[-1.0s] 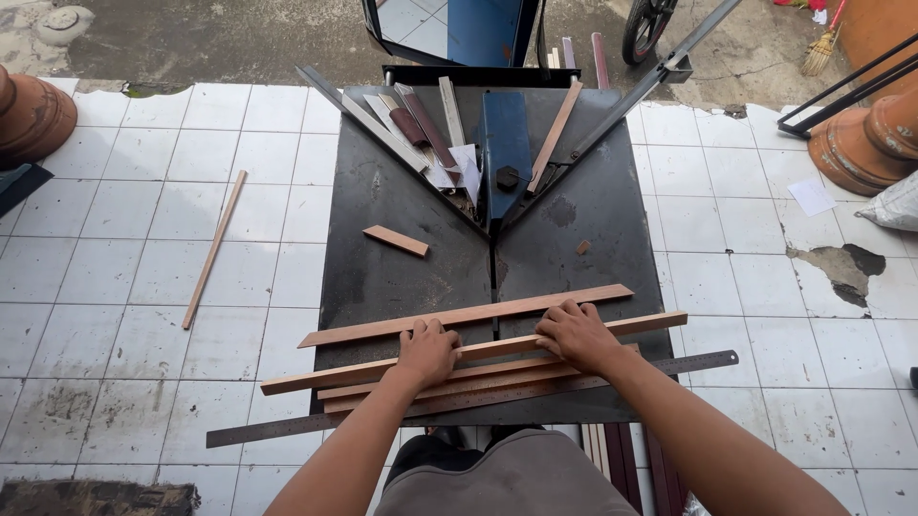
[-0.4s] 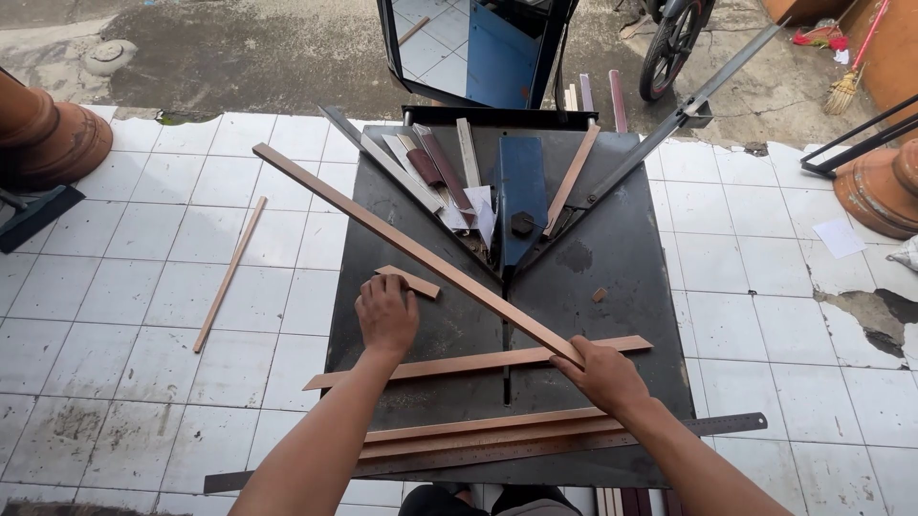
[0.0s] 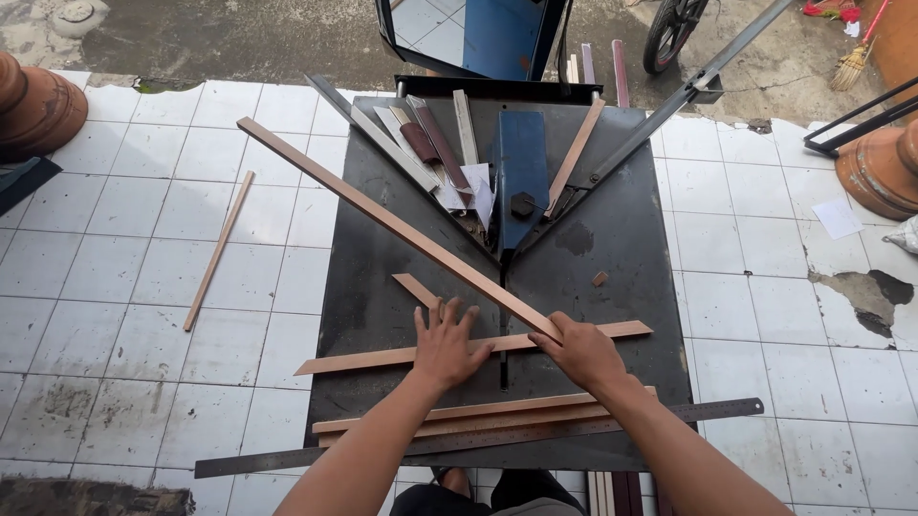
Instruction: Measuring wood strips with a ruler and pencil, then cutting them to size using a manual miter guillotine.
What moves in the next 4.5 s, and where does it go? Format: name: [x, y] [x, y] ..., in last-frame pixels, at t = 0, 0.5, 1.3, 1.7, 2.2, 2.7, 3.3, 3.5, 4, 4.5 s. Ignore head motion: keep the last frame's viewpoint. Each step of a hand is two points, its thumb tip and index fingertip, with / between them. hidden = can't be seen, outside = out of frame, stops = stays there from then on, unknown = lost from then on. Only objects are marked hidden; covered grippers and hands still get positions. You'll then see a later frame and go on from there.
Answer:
long square-ended wood strip: [402, 229] [403, 255] [407, 203] [408, 197] [396, 168] stops
short mitered wood offcut: [422, 294] [422, 294] [397, 299] [397, 310] stops
wood strip with mitered ends: [476, 345] [471, 391] stops
left hand: [486, 349]/[475, 317] [472, 397]/[482, 380] [458, 290]/[442, 283] [480, 272]/[454, 244] [469, 244]/[443, 218] stops
right hand: [534, 336]/[547, 334] [515, 347]/[527, 345] [545, 293]/[546, 285] [556, 281]/[560, 277] [557, 279]/[558, 273] stops

